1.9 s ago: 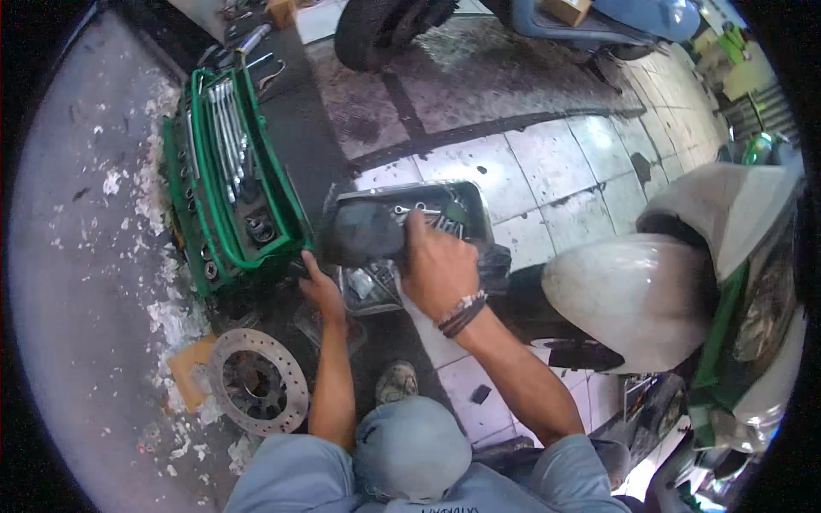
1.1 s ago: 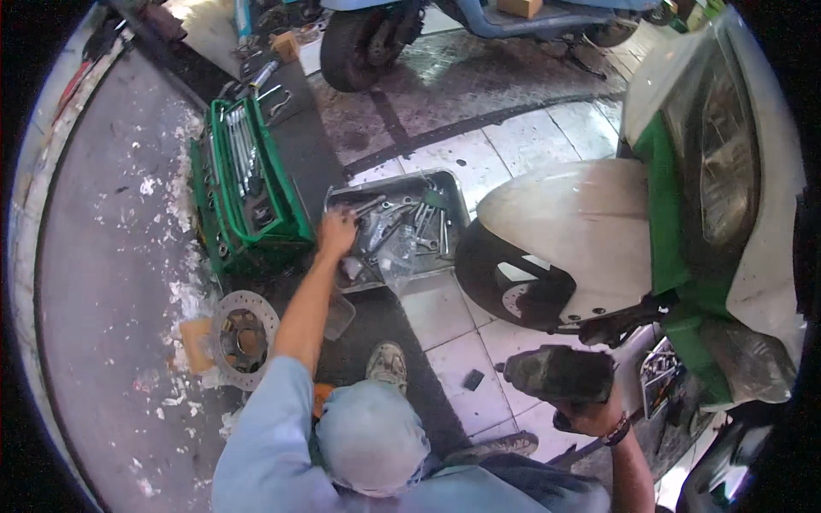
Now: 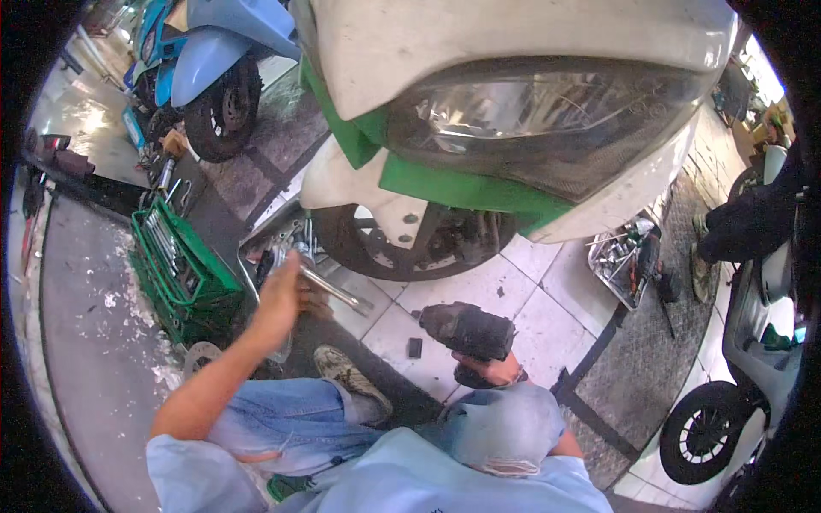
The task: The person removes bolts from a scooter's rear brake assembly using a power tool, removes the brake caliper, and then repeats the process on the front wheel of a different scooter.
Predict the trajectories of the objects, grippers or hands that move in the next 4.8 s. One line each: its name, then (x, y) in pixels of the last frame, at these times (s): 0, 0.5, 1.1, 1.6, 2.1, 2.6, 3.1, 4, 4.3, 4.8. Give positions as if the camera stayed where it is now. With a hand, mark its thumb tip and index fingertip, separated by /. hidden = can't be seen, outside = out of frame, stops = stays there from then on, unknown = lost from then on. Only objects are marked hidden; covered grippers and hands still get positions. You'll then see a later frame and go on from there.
cordless impact wrench: (468, 331) (511, 364) (511, 373) (501, 376) (474, 379) (482, 384) (478, 387) (470, 387) (481, 383) (500, 381)
long steel socket extension: (336, 291) (449, 288) (466, 297) (457, 276) (447, 280) (455, 274) (457, 273) (452, 274) (452, 276) (481, 255)
left hand: (294, 251)/(312, 270) (447, 267)/(451, 286) (445, 251)/(451, 270) (467, 281)/(480, 300) (452, 285)/(462, 305) (456, 286)/(466, 309) (460, 286)/(479, 302) (456, 282)/(485, 285) (458, 279)/(486, 282) (476, 268)/(501, 282)
right hand: (457, 355)/(456, 323) (503, 367)/(502, 345) (511, 369)/(515, 347) (515, 365)/(515, 343) (495, 371)/(492, 349) (504, 381)/(506, 358) (503, 382)/(506, 357) (491, 386)/(495, 358) (489, 378)/(500, 357) (507, 376)/(517, 357)

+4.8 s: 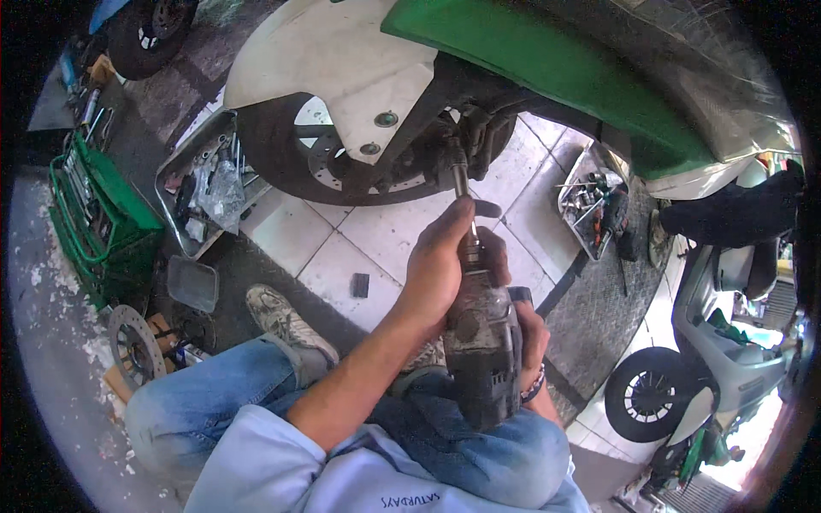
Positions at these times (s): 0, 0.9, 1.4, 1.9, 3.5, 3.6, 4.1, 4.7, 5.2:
cordless impact wrench: (482, 344) (523, 327) (362, 332) (405, 314) (407, 293) (404, 296) (419, 302) (422, 280) (410, 259)
long steel socket extension: (460, 182) (429, 221) (247, 224) hidden hidden hidden hidden hidden hidden
short steel socket: hidden hidden hidden hidden (313, 166) (325, 165) (350, 184) hidden hidden
left hand: (461, 200)/(489, 221) (473, 228)/(461, 264) (233, 199)/(244, 213) (259, 135)/(246, 129) (285, 123)/(335, 139) (302, 128)/(358, 147) (331, 156)/(378, 161) (398, 196)/(423, 202) (390, 177)/(422, 186)
right hand: (483, 333)/(495, 310) (500, 313)/(509, 283) (387, 331)/(355, 296) (417, 335)/(409, 288) (401, 277)/(402, 230) (405, 280)/(404, 228) (403, 289)/(413, 246) (422, 298)/(454, 244) (425, 276)/(449, 219)

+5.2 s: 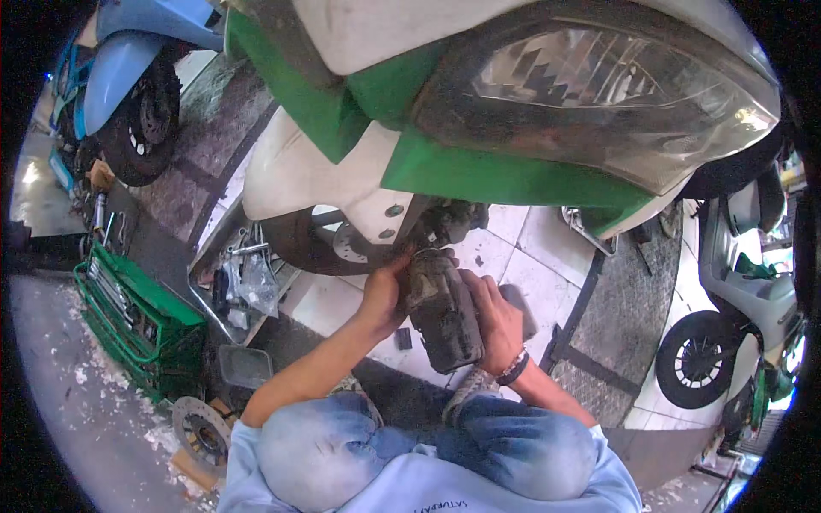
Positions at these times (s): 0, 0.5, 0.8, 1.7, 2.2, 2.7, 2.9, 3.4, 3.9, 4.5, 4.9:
cordless impact wrench: (443, 312) (443, 315) (447, 314) (477, 295) (498, 289) (488, 293) (483, 295) (489, 294) (501, 285) (487, 290) (483, 315)
left hand: (409, 246)/(437, 245) (416, 240)/(441, 240) (415, 242)/(446, 246) (442, 214)/(469, 215) (440, 221)/(454, 214) (409, 242)/(425, 237) (408, 239)/(425, 234) (410, 234)/(426, 225) (411, 234)/(431, 229) (451, 335)/(447, 310) (427, 311)/(431, 288)
right hand: (459, 323)/(468, 271) (455, 319)/(464, 278) (452, 324)/(465, 283) (495, 295)/(502, 255) (473, 292)/(489, 259) (464, 301)/(487, 261) (460, 311)/(491, 263) (460, 310)/(487, 264) (455, 302)/(467, 276) (444, 316)/(441, 299) (465, 323)/(473, 289)

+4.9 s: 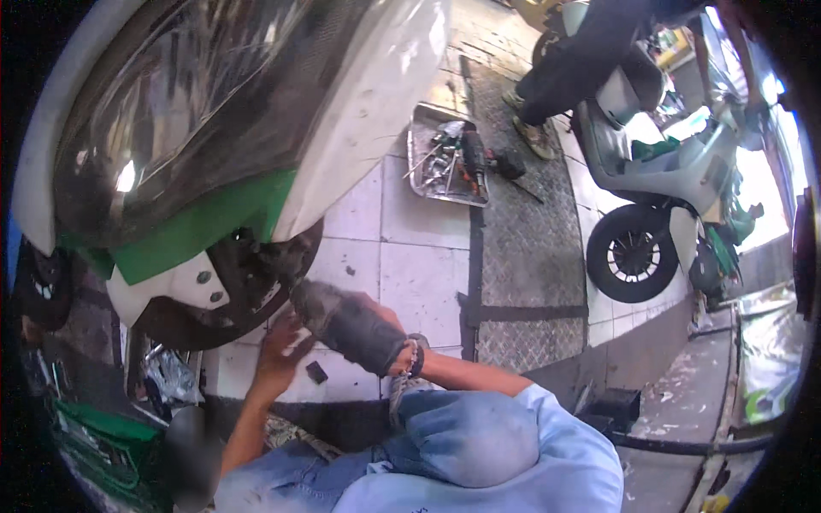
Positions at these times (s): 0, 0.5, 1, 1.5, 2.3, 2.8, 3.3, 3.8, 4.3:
cordless impact wrench: (349, 327) (366, 328) stops
black brake caliper: (276, 259) (278, 259) (281, 259) (270, 263) (269, 259) (275, 260) (272, 259) (259, 270) (261, 260)
left hand: (307, 342)/(303, 320) (280, 336)/(280, 325) (294, 335)/(298, 322) (285, 341)/(291, 330) (290, 345)/(297, 335) stops
right hand: (338, 341)/(332, 307) (388, 323)/(366, 305) (265, 259)/(276, 237) (270, 263)/(275, 245) (270, 252)/(271, 236) (273, 258)/(278, 242) (268, 259)/(282, 247) (270, 262)/(277, 250) (270, 268)/(267, 232)

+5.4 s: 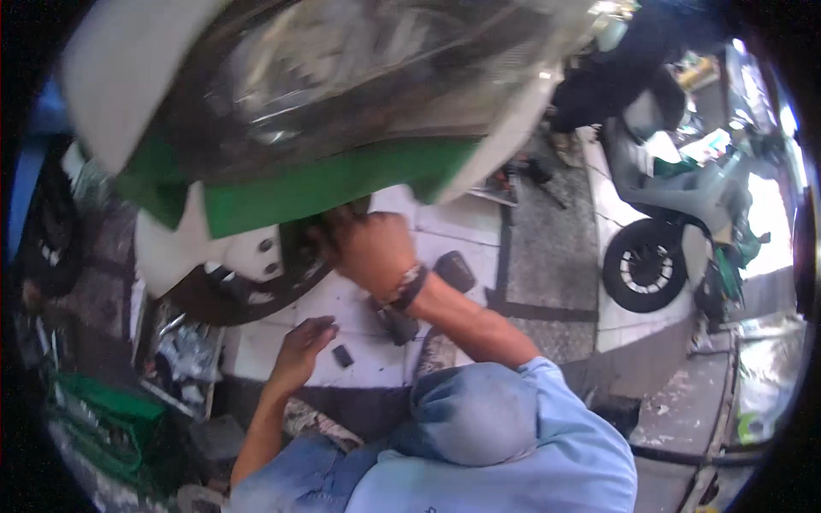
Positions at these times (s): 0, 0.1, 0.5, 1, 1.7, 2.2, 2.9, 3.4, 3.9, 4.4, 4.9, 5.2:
dark-handled screwdriver: hidden hidden hidden hidden hidden hidden hidden (511, 170) (415, 304) (372, 271) (361, 268) (366, 252)
black brake caliper: (319, 235) (330, 233) (363, 211) stops
left hand: (334, 331)/(336, 323) (339, 329)/(341, 321) (337, 331)/(339, 321) (339, 331)/(342, 322) (197, 342)/(175, 343) (182, 344)/(165, 341) (186, 392)/(173, 382) (170, 331)/(160, 312) (204, 304)/(183, 274) (245, 329)/(225, 312) (231, 332)/(208, 307) (237, 333)/(209, 309)
right hand: (326, 240)/(338, 201) (324, 244)/(341, 207) (314, 261)/(329, 255) (339, 252)/(359, 246) (385, 309)/(386, 297) (448, 216)/(462, 200) (474, 190)/(483, 191) (513, 174)/(514, 173) (420, 304)/(413, 300) (378, 290)/(369, 279) (368, 283)/(356, 279) (379, 271)/(368, 262)

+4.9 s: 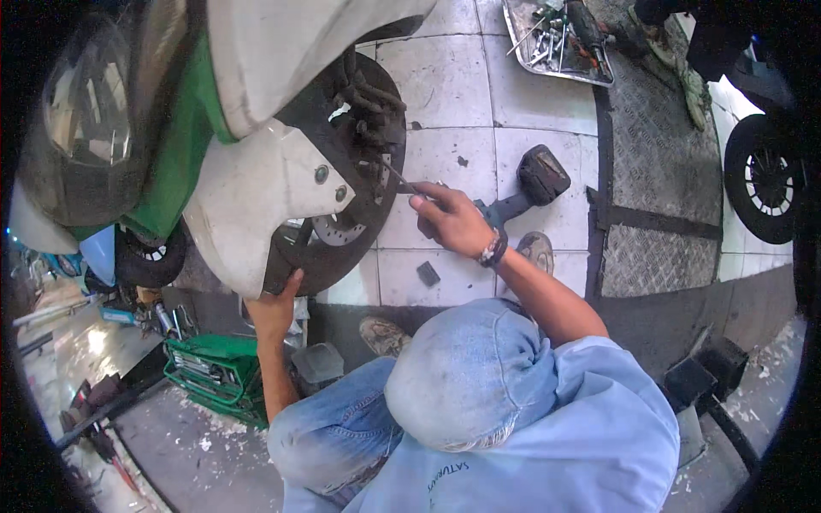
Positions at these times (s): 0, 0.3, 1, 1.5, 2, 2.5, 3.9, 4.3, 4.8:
dark-handled screwdriver: (407, 185) (407, 167) (382, 196) (397, 185) (404, 174) (387, 199) (391, 174) (362, 197) (397, 205)
left hand: (293, 274)/(270, 256) (298, 274)/(272, 258) (298, 273)/(272, 259) (288, 274)/(263, 260) (290, 275)/(265, 262) (298, 280)/(267, 263) (279, 275)/(252, 256) (286, 270)/(265, 259) (290, 276)/(262, 260)
right hand: (414, 200)/(408, 197) (422, 185)/(416, 176) (380, 207)/(383, 205) (401, 197)/(401, 204) (413, 186)/(412, 199) (392, 187)/(378, 204) (415, 181)/(409, 178) (362, 201)/(364, 228) (399, 208)/(401, 235)

